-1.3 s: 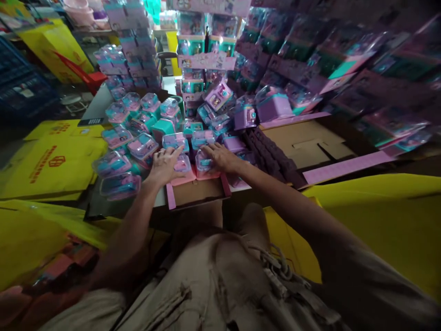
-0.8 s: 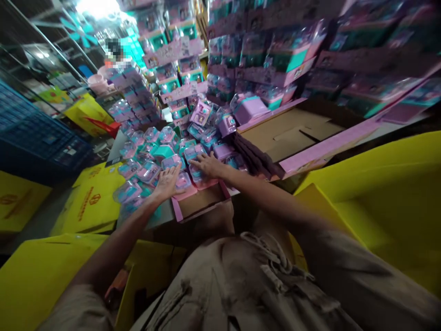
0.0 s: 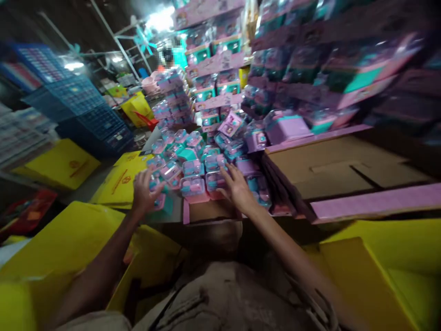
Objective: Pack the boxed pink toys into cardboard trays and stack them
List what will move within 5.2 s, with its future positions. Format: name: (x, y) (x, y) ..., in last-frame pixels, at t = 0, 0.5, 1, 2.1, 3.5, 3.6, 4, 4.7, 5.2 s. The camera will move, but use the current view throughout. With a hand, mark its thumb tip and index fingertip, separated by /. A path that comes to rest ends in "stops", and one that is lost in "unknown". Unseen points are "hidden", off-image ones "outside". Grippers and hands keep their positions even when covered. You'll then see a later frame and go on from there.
pink cardboard tray: (211, 204) (211, 204) (211, 204) (211, 204) (211, 204) (211, 204) (211, 204) (208, 217) (208, 218)
teal toy with clear lid: (158, 196) (146, 207) (164, 220) (213, 207) (183, 222) stops
teal toy with clear lid: (156, 165) (156, 165) (156, 165) (156, 165) (147, 195) (148, 192) (170, 184) (194, 205) (195, 205)
left hand: (163, 183)/(155, 169) (150, 212)/(147, 197) (151, 215)/(168, 198) (212, 209)/(205, 189) (150, 197)/(141, 184) (152, 198)/(139, 182) (172, 217)/(167, 200) (190, 225)/(189, 210) (188, 224)/(190, 217)
right hand: (217, 188)/(215, 168) (188, 211)/(179, 203) (187, 228)/(180, 212) (229, 206)/(228, 189) (215, 228)/(208, 219) (199, 220)/(196, 207) unknown

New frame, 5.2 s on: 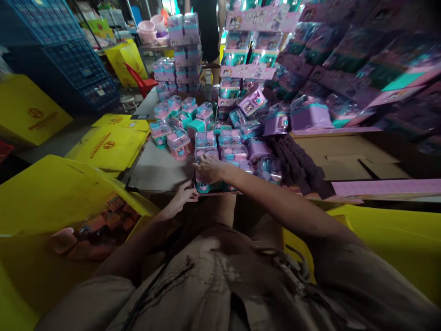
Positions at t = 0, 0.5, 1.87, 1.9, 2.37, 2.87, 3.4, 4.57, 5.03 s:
pink cardboard tray: (219, 189) (220, 179) (220, 179) (220, 179) (220, 179) (220, 179) (217, 179) hidden hidden
left hand: (197, 193)/(198, 187) (209, 184)/(213, 165) (206, 175)/(217, 165) (206, 175)/(216, 165) (205, 170)/(206, 153) (205, 141)/(201, 135) (188, 155)/(193, 162) unknown
right hand: (200, 177)/(193, 168) (229, 180)/(227, 159) (229, 173)/(220, 158) (229, 173)/(220, 158) (233, 165)/(233, 148) (226, 139)/(232, 131) (243, 176)/(243, 172) unknown

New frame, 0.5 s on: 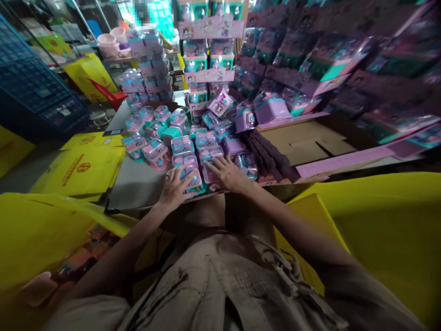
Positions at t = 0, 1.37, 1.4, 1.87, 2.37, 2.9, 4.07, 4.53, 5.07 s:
pink cardboard tray: (204, 187) (204, 187) (204, 187) (204, 187) (204, 187) (198, 184) hidden hidden (263, 145)
teal toy with clear lid: (215, 175) (215, 175) (215, 175) (215, 175) (215, 175) (208, 170) hidden hidden (373, 76)
teal toy with clear lid: (191, 181) (191, 181) (191, 181) (191, 181) (191, 181) (183, 180) hidden hidden (222, 94)
pink toy with clear lid: (185, 163) (185, 163) (185, 163) (185, 163) (185, 163) (181, 159) hidden hidden outside
pink toy with clear lid: (211, 154) (211, 154) (211, 154) (211, 154) (211, 154) (208, 154) hidden hidden (339, 15)
pastel toy with clear lid: (182, 146) (182, 146) (182, 146) (182, 146) (182, 146) (180, 142) hidden hidden outside
pastel toy with clear lid: (206, 141) (206, 141) (206, 141) (206, 141) (206, 141) (204, 139) hidden hidden outside
left hand: (192, 190)/(192, 171) (188, 182)/(196, 171) (188, 182)/(196, 171) (185, 178)/(183, 160) (181, 148)/(178, 143) (167, 165)/(174, 170) unknown
right hand: (211, 183)/(205, 162) (210, 175)/(199, 162) (210, 175)/(199, 162) (211, 167)/(208, 151) (201, 144)/(206, 135) (222, 176)/(223, 172) unknown

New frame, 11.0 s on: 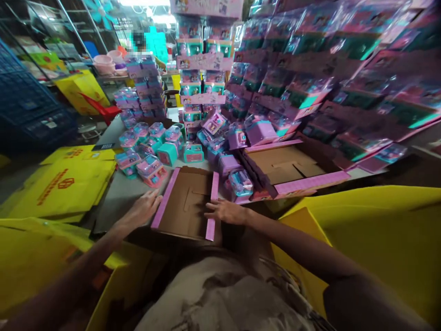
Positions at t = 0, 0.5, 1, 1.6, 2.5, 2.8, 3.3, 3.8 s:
purple toy with clear lid: (238, 185) (236, 186) (233, 182) (215, 190) (201, 172) (199, 170) stops
left hand: (158, 195)/(160, 191) (172, 196)/(169, 187) (218, 193)/(217, 169) (207, 197)/(209, 189) (204, 182)/(196, 172) (203, 182)/(190, 164) (200, 183)/(196, 168) (218, 184)/(220, 179)
right hand: (212, 216)/(201, 215) (233, 192)/(236, 173) (233, 184)/(233, 166) (234, 183)/(224, 179) (215, 187)/(213, 183) (227, 166)/(224, 157) (227, 174)/(224, 173) (223, 196)/(216, 195)

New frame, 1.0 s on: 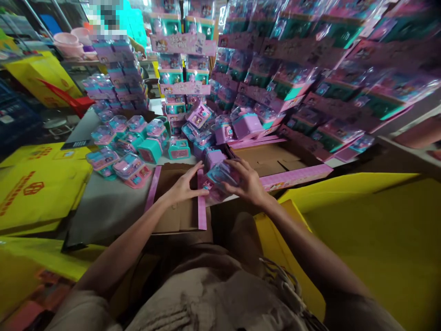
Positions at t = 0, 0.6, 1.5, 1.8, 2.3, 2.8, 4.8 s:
purple toy with clear lid: (220, 180) (202, 190) (189, 169) (187, 167) stops
purple toy with clear lid: (214, 158) (214, 158) (214, 158) (218, 156) (216, 162) (214, 169) (224, 179)
left hand: (206, 192)/(205, 166) (194, 197)/(196, 189) (192, 180)/(184, 169) (191, 180)/(176, 161) (187, 182)/(182, 166) (204, 184)/(207, 177) unknown
right hand: (221, 182)/(220, 163) (221, 181)/(212, 177) (203, 184)/(202, 180) (215, 162)/(211, 153) (215, 170)/(213, 170) (210, 197)/(203, 196) (198, 196)/(205, 182)

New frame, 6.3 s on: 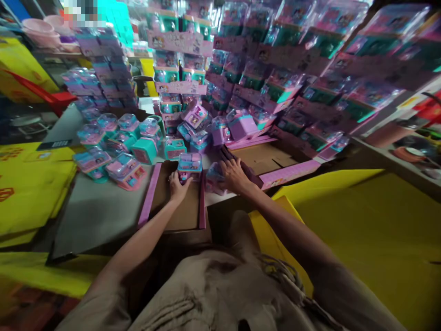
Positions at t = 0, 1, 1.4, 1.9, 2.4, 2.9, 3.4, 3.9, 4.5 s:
pink cardboard tray: (175, 197) (179, 206) (184, 206) (182, 205) (182, 205) (182, 205) (183, 201) (189, 197) (187, 195)
purple toy with clear lid: (217, 177) (163, 156) (166, 169) (161, 170) (170, 170) (170, 168) (165, 168) stops
left hand: (190, 178)/(181, 170) (154, 184)/(153, 182) (154, 183)/(155, 185) (152, 171)/(152, 159) (171, 175)/(173, 153) (172, 175)/(165, 152) (157, 194)/(157, 196) (154, 191)/(152, 191) (130, 178)/(112, 169)
right hand: (218, 184)/(222, 165) (167, 157)/(173, 140) (170, 171)/(164, 153) (170, 176)/(161, 152) (191, 175)/(182, 154) (190, 169)/(190, 146) unknown

